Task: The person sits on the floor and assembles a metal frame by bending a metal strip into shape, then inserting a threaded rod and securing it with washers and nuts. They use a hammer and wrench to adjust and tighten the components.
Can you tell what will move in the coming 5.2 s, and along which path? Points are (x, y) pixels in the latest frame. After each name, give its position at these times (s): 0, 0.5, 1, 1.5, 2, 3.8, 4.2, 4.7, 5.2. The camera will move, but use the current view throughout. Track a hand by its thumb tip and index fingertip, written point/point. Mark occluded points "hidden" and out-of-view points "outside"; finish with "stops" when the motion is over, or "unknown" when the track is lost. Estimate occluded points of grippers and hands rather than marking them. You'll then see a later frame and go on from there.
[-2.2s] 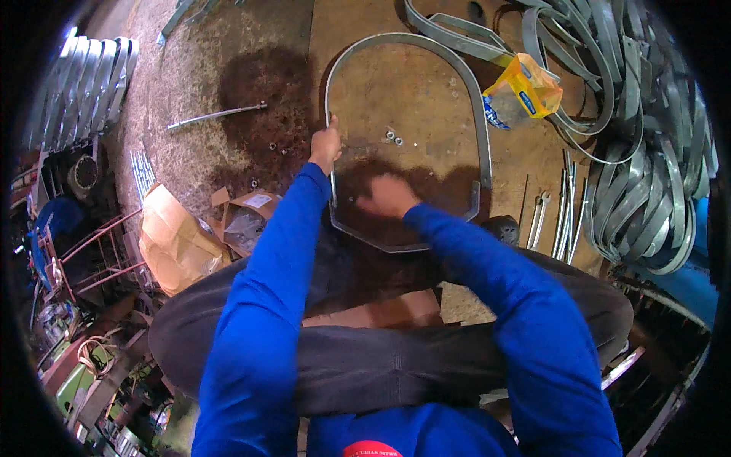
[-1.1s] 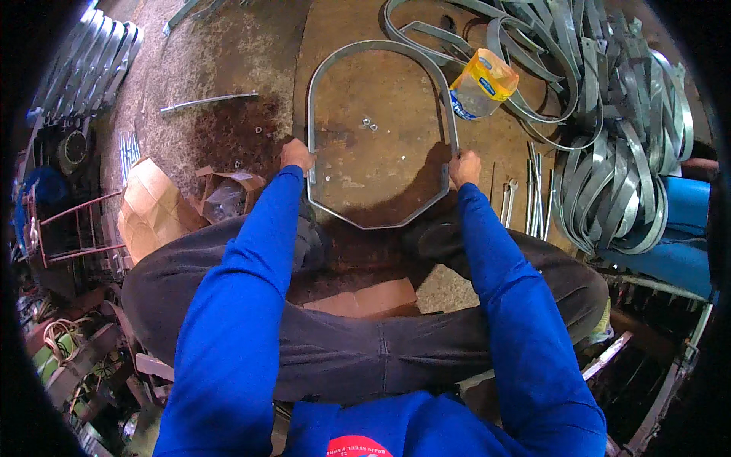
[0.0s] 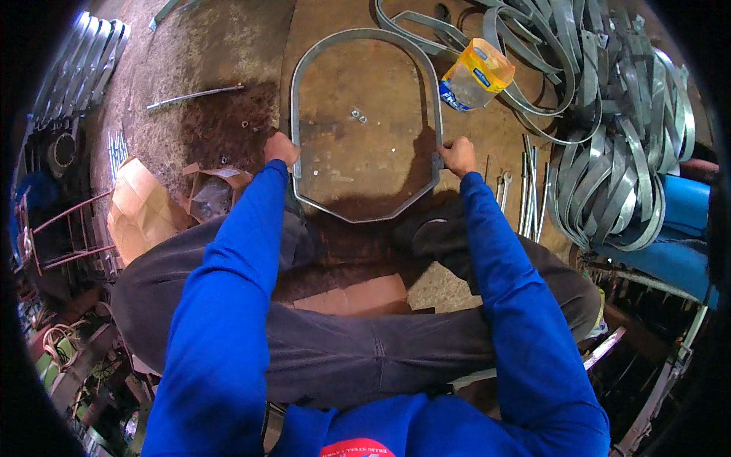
threaded steel rod: hidden hidden hidden hidden hidden (382, 180) (381, 174) (382, 159) (379, 180)
right hand: (438, 148)/(444, 148) (438, 151)/(443, 152) (428, 151)/(435, 153) (433, 164)/(436, 161) (538, 157)/(545, 163) (386, 178)/(373, 170) (386, 178)/(372, 170) (392, 172)/(375, 159) (381, 181)/(374, 180)

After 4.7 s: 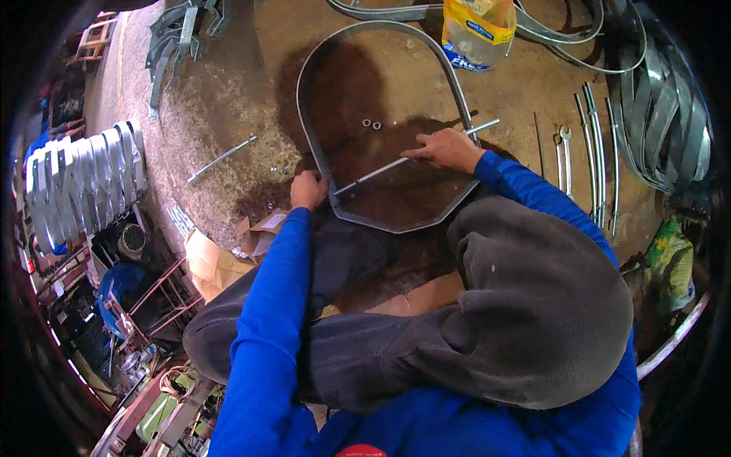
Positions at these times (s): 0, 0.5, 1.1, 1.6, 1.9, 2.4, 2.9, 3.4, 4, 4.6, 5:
bent metal strip frame: (386, 127) (384, 126) (376, 132) (372, 133) (374, 134) stops
threaded steel rod: (416, 157) (420, 181) (455, 181) (429, 180) (415, 155) (419, 162) (425, 183) (426, 183) (449, 177) (436, 186) (436, 185)
left hand: (328, 176)/(320, 180) (324, 174)/(316, 177) (317, 183)/(313, 183) (312, 188)/(305, 188) (316, 190)/(309, 191) (319, 190)/(310, 194) (323, 195)/(315, 199) (318, 197)/(314, 197) (328, 200)/(324, 198) (323, 205)/(321, 201) (323, 195)/(320, 203)
right hand: (432, 167)/(409, 160) (421, 183)/(416, 181) (448, 184)/(440, 179) (418, 185)/(411, 181) (409, 161)/(395, 163) (416, 173)/(399, 169) (416, 189)/(407, 185) (415, 191)/(406, 186) (442, 178)/(434, 172) (426, 189)/(421, 188) (426, 188)/(417, 184)

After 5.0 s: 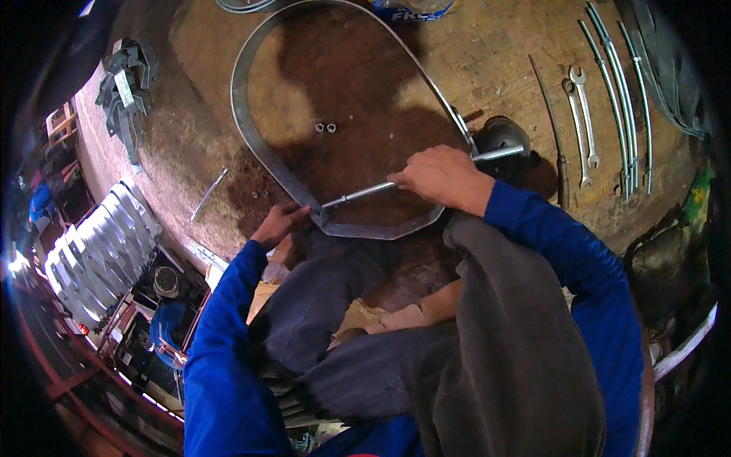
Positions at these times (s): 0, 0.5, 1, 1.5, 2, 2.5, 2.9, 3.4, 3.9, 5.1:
threaded steel rod: (420, 177) (428, 178) (428, 181) (417, 188) (410, 178) (410, 177) (435, 163) (418, 178) (419, 184) (411, 177)
left hand: (308, 208)/(309, 214) (321, 226)/(314, 217) (323, 229)/(312, 211) (322, 229)/(312, 214) (316, 222)/(312, 215) (307, 208)/(309, 218) stops
right hand: (408, 185)/(398, 181) (417, 186)/(408, 178) (416, 192)/(406, 183) (402, 197)/(393, 192) (405, 185)/(393, 183) (398, 189)/(376, 184) (424, 173)/(412, 166) (401, 187)/(392, 182) (403, 196)/(394, 187) (401, 189)/(394, 183)

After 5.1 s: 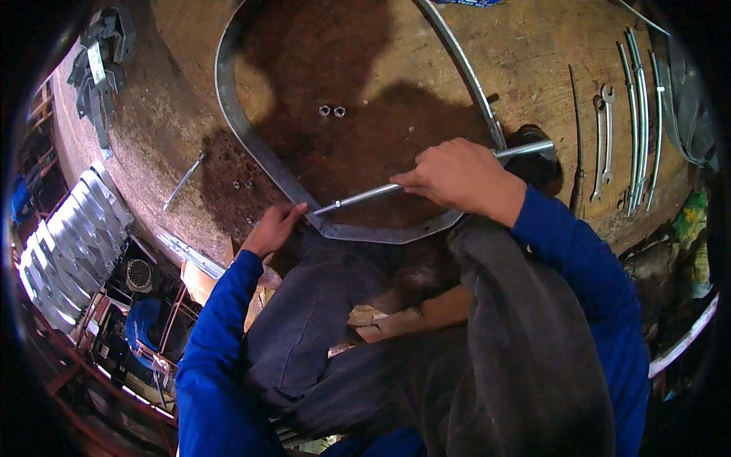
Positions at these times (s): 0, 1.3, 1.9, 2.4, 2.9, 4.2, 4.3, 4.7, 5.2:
threaded steel rod: (429, 177) (416, 161) (414, 171) (408, 174) (458, 167) (537, 98) (563, 121) (584, 111) (567, 118)
left hand: (304, 206)/(300, 219) (304, 205)/(294, 218) (305, 204)/(294, 213) (305, 204)/(295, 213) (314, 204)/(304, 212) outside outside outside outside
right hand: (418, 191)/(407, 182) (405, 171)/(396, 162) (393, 186)/(384, 180) (379, 193)/(371, 186) (453, 174)/(445, 164) (558, 167)/(559, 156) (564, 172)/(563, 163) (581, 169)/(578, 161) (570, 177)/(570, 167)

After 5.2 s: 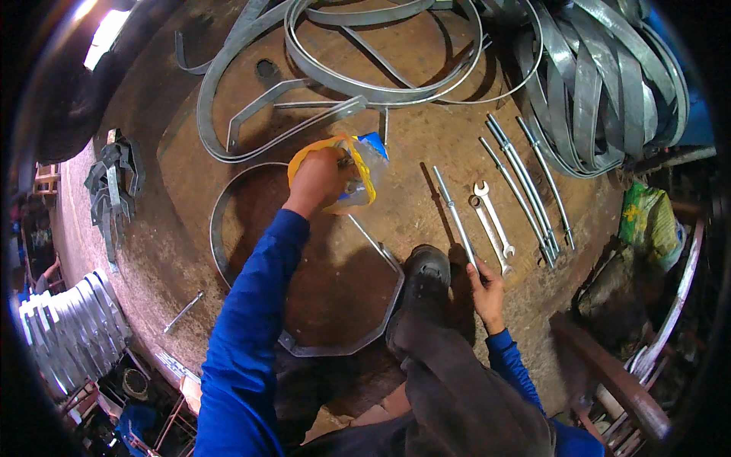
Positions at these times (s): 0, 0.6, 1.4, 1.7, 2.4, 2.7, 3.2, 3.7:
threaded steel rod: (457, 223) (459, 217) (447, 242) (432, 266) (425, 281) (428, 281) (427, 278) (433, 272)
handful of metal washers: (344, 161) (373, 223) (319, 264) (306, 260) stops
flat metal washer: hidden hidden hidden hidden (347, 259) (349, 258) (389, 263) (396, 251)
left hand: (349, 171)/(344, 162) (375, 217)/(379, 214) (314, 265)/(308, 255) (305, 260)/(303, 252) (338, 260)/(350, 250) (342, 259)/(352, 251) (369, 264)/(373, 259) (324, 265)/(312, 261)
right hand: (470, 267)/(473, 258) (473, 264)/(477, 256) (465, 282)/(468, 269) (456, 289)/(457, 276) (448, 295)/(444, 280) (453, 297)/(448, 281) (450, 293)/(447, 279) (453, 289)/(451, 275)

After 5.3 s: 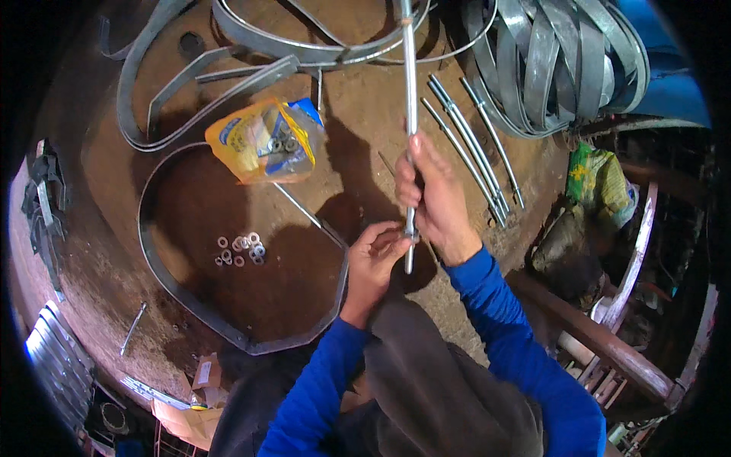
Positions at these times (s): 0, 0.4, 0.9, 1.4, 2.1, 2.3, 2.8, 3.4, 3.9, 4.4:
threaded steel rod: (411, 128) (391, 147) (412, 161) (416, 155) (462, 136) (467, 133) (449, 141) (440, 142) (413, 189) (395, 247)
flat metal washer: (407, 21) (365, 79) (399, 107) (404, 80) hidden hidden hidden (453, 38) (388, 128) (344, 209)
flat metal washer: (409, 235) (422, 254) (430, 265) (428, 266) (421, 259) (421, 256) (420, 262) (421, 245) (442, 280) (456, 297)
left hand: (408, 243)/(401, 227) (425, 261)/(416, 245) (432, 273)/(430, 252) (432, 274)/(424, 266) (422, 263)/(420, 256) (419, 262)/(419, 253) (419, 270)/(417, 254) (422, 254)/(412, 232) (369, 213)/(364, 191) (336, 223)/(351, 190)
right hand: (417, 138)/(399, 125) (406, 188)/(389, 175) (425, 212)/(401, 197) (425, 190)/(406, 180) (473, 125)/(450, 105) (482, 120)/(458, 99) (461, 132)/(439, 114) (446, 149)/(426, 133) (428, 225)/(407, 214) (426, 277)/(410, 266)

